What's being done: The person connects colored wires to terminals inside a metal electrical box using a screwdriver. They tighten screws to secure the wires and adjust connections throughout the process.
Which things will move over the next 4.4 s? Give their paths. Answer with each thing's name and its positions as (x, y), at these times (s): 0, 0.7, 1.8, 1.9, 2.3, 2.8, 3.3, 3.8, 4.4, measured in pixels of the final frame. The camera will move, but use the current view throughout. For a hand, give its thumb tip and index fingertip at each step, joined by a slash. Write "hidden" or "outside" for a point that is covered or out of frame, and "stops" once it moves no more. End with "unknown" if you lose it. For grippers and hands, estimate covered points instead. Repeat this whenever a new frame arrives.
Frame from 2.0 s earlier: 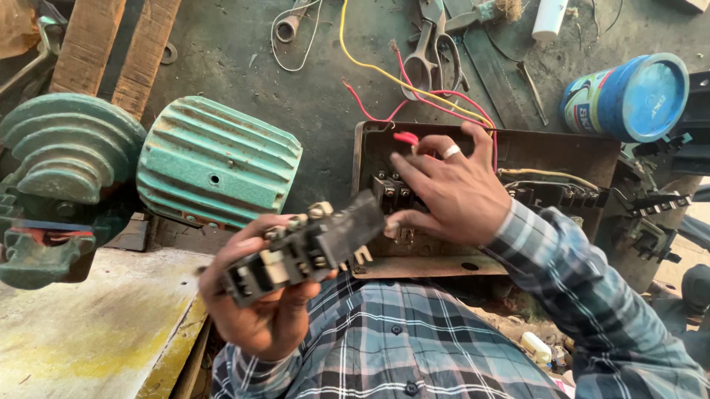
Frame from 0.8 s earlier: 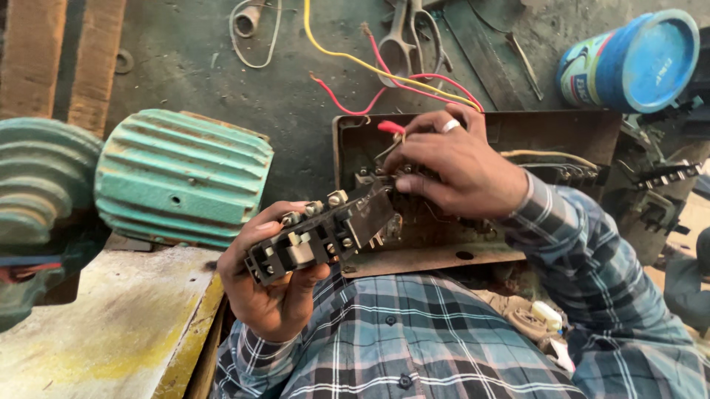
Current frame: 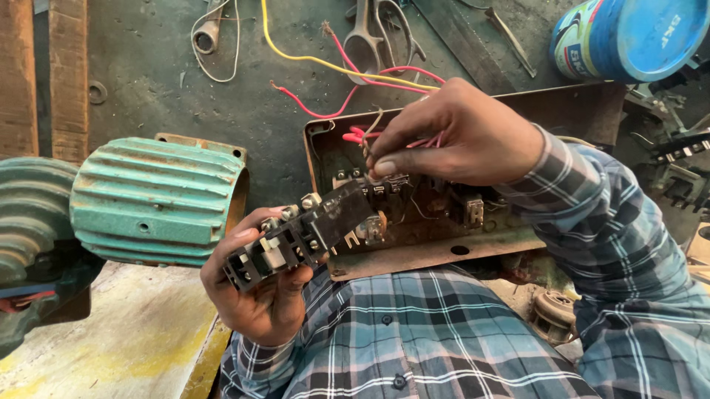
black relay block with screw terminals: (300, 238) (261, 256) (341, 170) (338, 174) (348, 173) (367, 155) (362, 158) (362, 142) (366, 138)
short bent white wire: (369, 135) (433, 187) (464, 269) (467, 269) (464, 269) (462, 260) (564, 194) hidden hidden
left hand: (307, 274)/(244, 230) (277, 295)/(200, 255) (324, 191)/(304, 159) (320, 197)/(301, 168) (304, 193)/(314, 151) (326, 177)/(336, 132) (318, 170)/(337, 137) (321, 164)/(333, 119) (316, 155)/(335, 111)
right hand: (387, 173)/(377, 161) (458, 202)/(457, 196) (471, 275)/(472, 273) (473, 276)/(473, 273) (468, 272)/(469, 270) (467, 265)/(467, 262) (622, 205)/(611, 200) (417, 161)/(396, 123) (423, 142)/(390, 114)

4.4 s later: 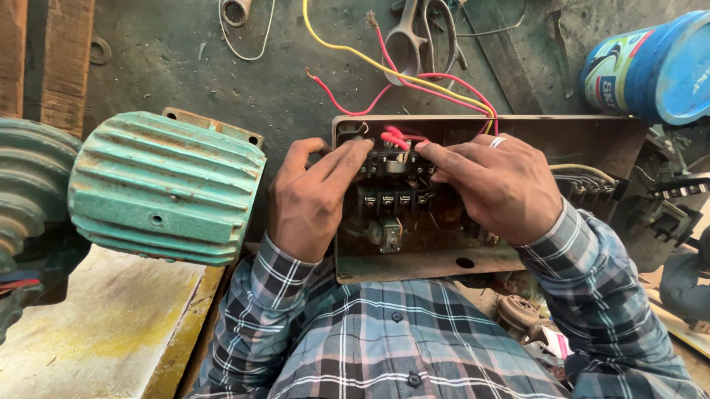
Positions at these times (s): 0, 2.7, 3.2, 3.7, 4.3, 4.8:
black relay block with screw terminals: (393, 165) (405, 159) (416, 184) (411, 210) stops
green-handled screwdriver: hidden hidden outside (474, 393) outside outside
left hand: (338, 177)/(365, 135) (379, 208)/(401, 148) (398, 249)/(421, 180) outside outside outside

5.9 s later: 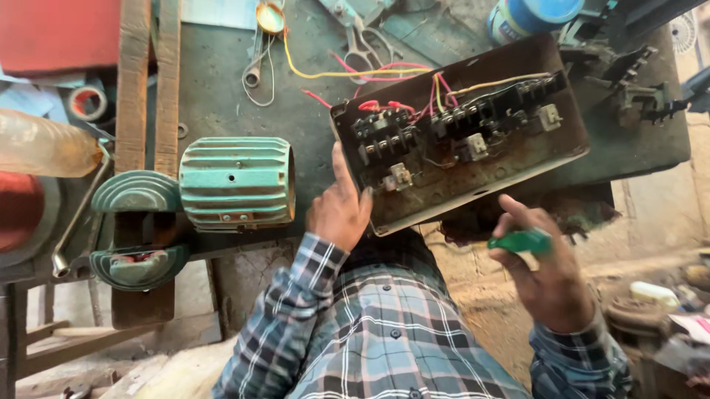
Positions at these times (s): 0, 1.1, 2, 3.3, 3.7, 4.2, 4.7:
black relay block with screw terminals: (380, 123) (373, 118) (375, 126) (375, 131) (376, 129) (376, 127) (364, 119)
green-handled screwdriver: (513, 243) (534, 154) (451, 133) (413, 110) (408, 111) (394, 105) (392, 92)
left hand: (371, 187)/(334, 143) (371, 159)/(379, 96) (378, 168)/(386, 109) (379, 168)/(386, 114) (380, 170)/(382, 110) (379, 170)/(377, 98) (370, 157)/(370, 77)
right hand: (495, 249)/(508, 205) (562, 144)/(529, 154) (506, 114)/(460, 130) (429, 135)/(431, 100) (431, 120)/(437, 90) (441, 81)/(471, 113) (428, 60)/(461, 86)

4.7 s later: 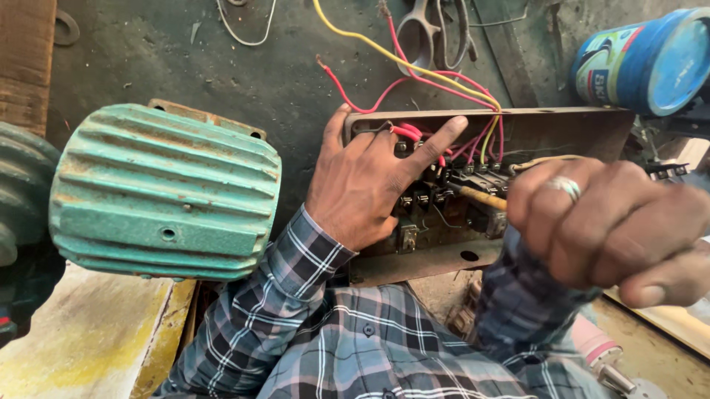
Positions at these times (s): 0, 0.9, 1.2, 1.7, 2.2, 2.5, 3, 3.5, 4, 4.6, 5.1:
black relay block with screw terminals: (415, 158) (414, 167) (412, 166) (414, 167) (415, 171) (416, 173) (418, 173) (416, 172) (415, 170) (419, 176) (416, 165)
green-handled screwdriver: (505, 205) (476, 244) (460, 230) (459, 237) (470, 239) (467, 238) (435, 222) (447, 232) (418, 218) (417, 232) (426, 202)
left hand: (388, 187)/(463, 114) (381, 191)/(438, 101) (380, 189)/(437, 99) (386, 189)/(435, 101) (387, 194)/(429, 102) (384, 196)/(425, 100) (388, 201)/(428, 98) (392, 204)/(427, 97) (393, 204)/(419, 96) (392, 210)/(430, 95) (394, 204)/(418, 88)
right hand: (647, 297)/(615, 278) (620, 366)/(570, 339) (557, 337)/(545, 319) (442, 280)/(538, 301) (458, 273)/(532, 277) (493, 281)/(534, 276) (547, 360)/(552, 323) (564, 343)/(532, 321) (518, 329)/(490, 321) (512, 371)/(511, 323) (492, 327)/(497, 307)

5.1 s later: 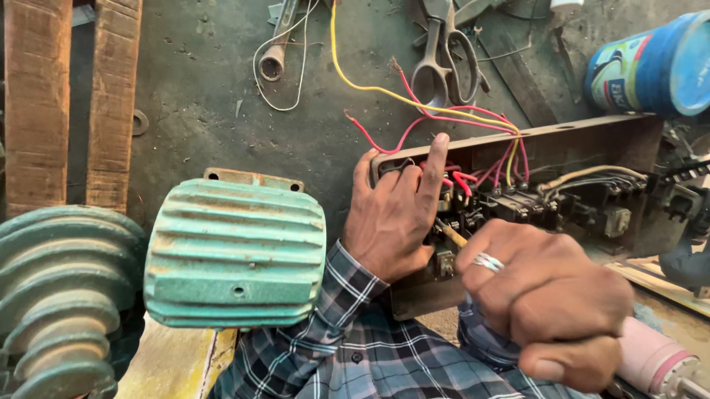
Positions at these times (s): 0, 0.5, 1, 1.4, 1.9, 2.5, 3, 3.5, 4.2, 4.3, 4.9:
black relay block with screw terminals: (444, 197) (447, 207) (455, 206) (452, 205) (449, 210) (446, 211) (447, 210) (451, 207) stops
green-handled screwdriver: (465, 245) (494, 265) (547, 265) (529, 256) (537, 256) (522, 266) (528, 274) (528, 278) (536, 287) (537, 288) hidden
left hand: (426, 233)/(438, 132) (427, 238)/(441, 141) (433, 248)/(452, 146) (433, 242)/(450, 143) (430, 245)/(450, 148) (427, 245)/(448, 150) (428, 244)/(447, 149) (432, 244)/(452, 147) stops
right hand: (545, 361)/(545, 335) (593, 355)/(568, 347) (678, 372)/(616, 358) (638, 374)/(603, 347) (691, 359)/(614, 306) (541, 333)/(547, 309) (531, 305)/(579, 310) (488, 294)/(569, 301) (525, 303)/(563, 310) (523, 302)/(551, 311) (608, 370)/(578, 338)

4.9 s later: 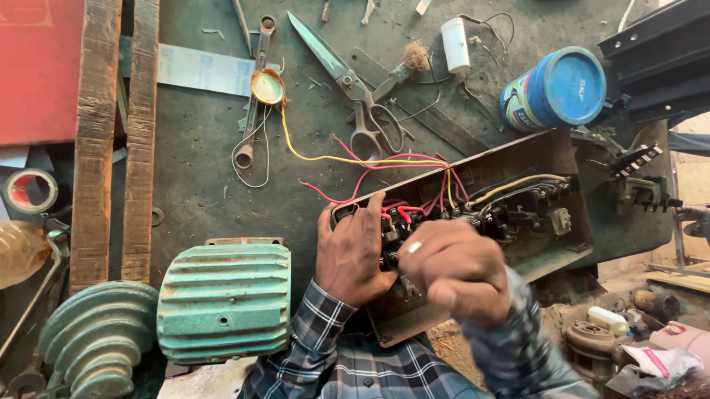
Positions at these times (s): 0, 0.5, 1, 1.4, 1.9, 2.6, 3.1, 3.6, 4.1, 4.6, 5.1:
green-handled screwdriver: hidden hidden (409, 228) (408, 232) (459, 297) (390, 268) (394, 285) (392, 276) (391, 279) hidden hidden
left hand: (397, 267)/(377, 186) (393, 267)/(376, 186) (392, 265)/(371, 181) (395, 269)/(372, 184) (386, 276)/(369, 202) (372, 276)/(349, 224) (385, 277)/(356, 219) (380, 270)/(353, 215) (384, 272)/(355, 218) (385, 268)/(351, 219) (380, 256)/(352, 220)
right hand: (437, 298)/(455, 294) (449, 324)/(474, 296) (442, 302)/(467, 281) (429, 281)/(445, 292) (545, 361)/(549, 362) (445, 311)/(454, 317) (449, 335)/(426, 302) (403, 298)/(380, 289) (397, 301)/(379, 301) (389, 320)/(385, 296) (393, 344)/(411, 319)

